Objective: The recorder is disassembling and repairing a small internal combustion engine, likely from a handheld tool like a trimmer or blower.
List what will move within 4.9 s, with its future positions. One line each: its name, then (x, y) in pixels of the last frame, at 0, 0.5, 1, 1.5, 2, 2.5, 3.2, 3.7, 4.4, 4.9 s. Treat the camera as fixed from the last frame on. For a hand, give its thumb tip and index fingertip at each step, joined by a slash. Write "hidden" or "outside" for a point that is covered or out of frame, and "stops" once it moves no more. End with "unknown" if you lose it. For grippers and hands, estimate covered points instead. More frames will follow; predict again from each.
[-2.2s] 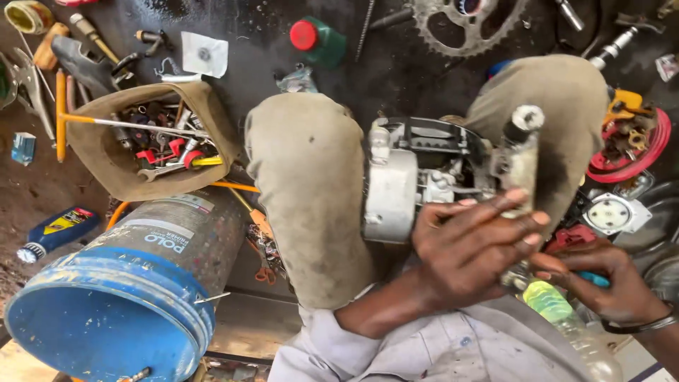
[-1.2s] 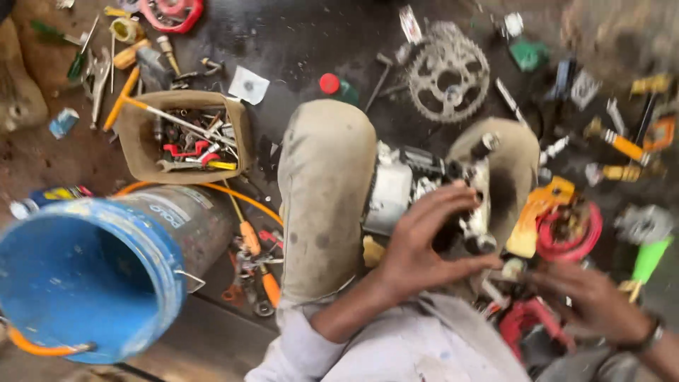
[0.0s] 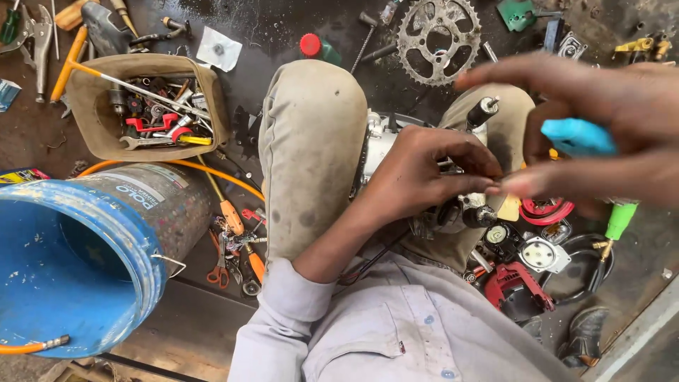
blue T-handle wrench: (568, 140) (553, 137) (587, 135) (583, 165) (565, 149) (540, 154) (565, 164) (574, 149) (591, 121) (592, 120)
small silver engine: (426, 172) (419, 162) (421, 163) (417, 159) (414, 157) (413, 159) (416, 162) (420, 158) (418, 163) (417, 164)
left hand: (490, 189)/(496, 168) (457, 189)/(470, 152) (481, 232)/(448, 163) (482, 237)/(446, 164) (480, 233)/(446, 167) (479, 230)/(443, 168) (487, 228)/(452, 167) (491, 223)/(457, 165) (483, 224)/(454, 167) (481, 227)/(454, 170)
right hand: (527, 184)/(480, 96) (515, 163)/(506, 145) (505, 168)/(509, 124) (515, 183)/(498, 155) (500, 157)/(507, 141) (550, 152)/(529, 106) (582, 148)/(563, 118) unknown

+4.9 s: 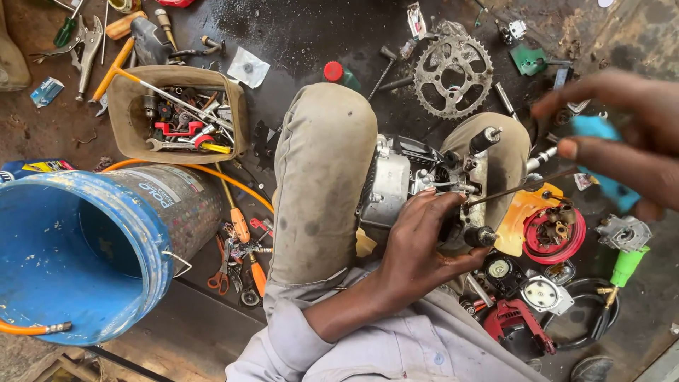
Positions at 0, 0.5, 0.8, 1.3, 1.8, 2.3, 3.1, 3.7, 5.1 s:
blue T-handle wrench: (595, 164) (596, 163) (602, 179) (572, 174) (614, 92) (593, 105) (569, 111) (558, 99) (570, 134)
small silver engine: (426, 189) (427, 190) (427, 192) (420, 189) (429, 204) stops
left hand: (484, 254)/(462, 198) (485, 255)/(465, 198) (483, 259)/(463, 203) (477, 253)/(456, 194) (505, 174)/(515, 153) (499, 160)/(508, 144) (492, 161)/(498, 138) (491, 162)/(496, 137) (535, 98)/(513, 90)

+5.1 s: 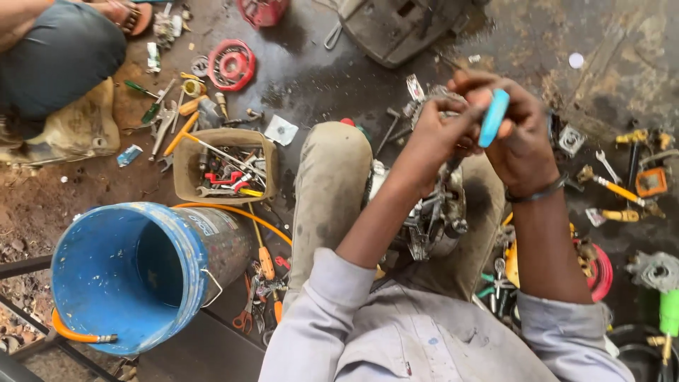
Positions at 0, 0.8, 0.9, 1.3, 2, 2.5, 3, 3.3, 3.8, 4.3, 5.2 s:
blue T-handle wrench: (491, 119) (491, 103) (498, 104) (453, 123) (460, 91) (458, 87) (457, 84) (451, 77) (439, 65) (465, 61) (461, 84)
small silver engine: (422, 207) (422, 207) (422, 207) (422, 207) (422, 207) (422, 207) (411, 184) (411, 190) (433, 161) (424, 184) (389, 184)
left hand: (470, 103)/(460, 103) (492, 80)/(502, 77) (495, 94)/(493, 77) (489, 138)/(471, 77) (458, 95)/(454, 125) (438, 131)/(436, 134) (450, 120)/(456, 119) (433, 128)/(445, 120) (444, 109)/(450, 108) (434, 113)/(442, 113) (446, 141)/(451, 137)
right hand: (506, 133)/(477, 90) (538, 107)/(549, 61) (509, 115)/(508, 77) (435, 142)/(482, 89) (477, 103)/(469, 65) (439, 71)/(442, 57) (425, 58)/(430, 63) (454, 53)/(468, 31) (418, 50)/(437, 47) (441, 47)/(479, 63) (452, 103)/(514, 80)

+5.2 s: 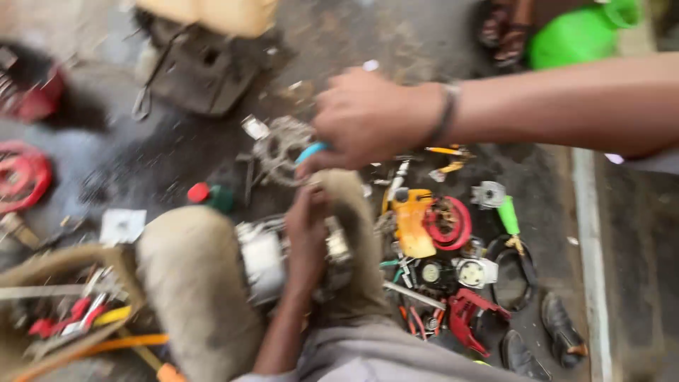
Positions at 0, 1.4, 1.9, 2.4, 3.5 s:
blue T-handle wrench: (312, 155) (387, 170) (409, 150) (410, 145) hidden
small silver engine: (292, 255) (320, 253) (309, 236) (310, 243) (323, 236)
left hand: (322, 196)/(323, 190) (327, 178)/(324, 174) (323, 151)/(349, 177) (327, 151)/(351, 181) (326, 158)/(339, 171)
right hand: (313, 174)/(351, 137) (384, 172)/(346, 184) (396, 164)/(373, 170) (381, 154)/(370, 152) unknown

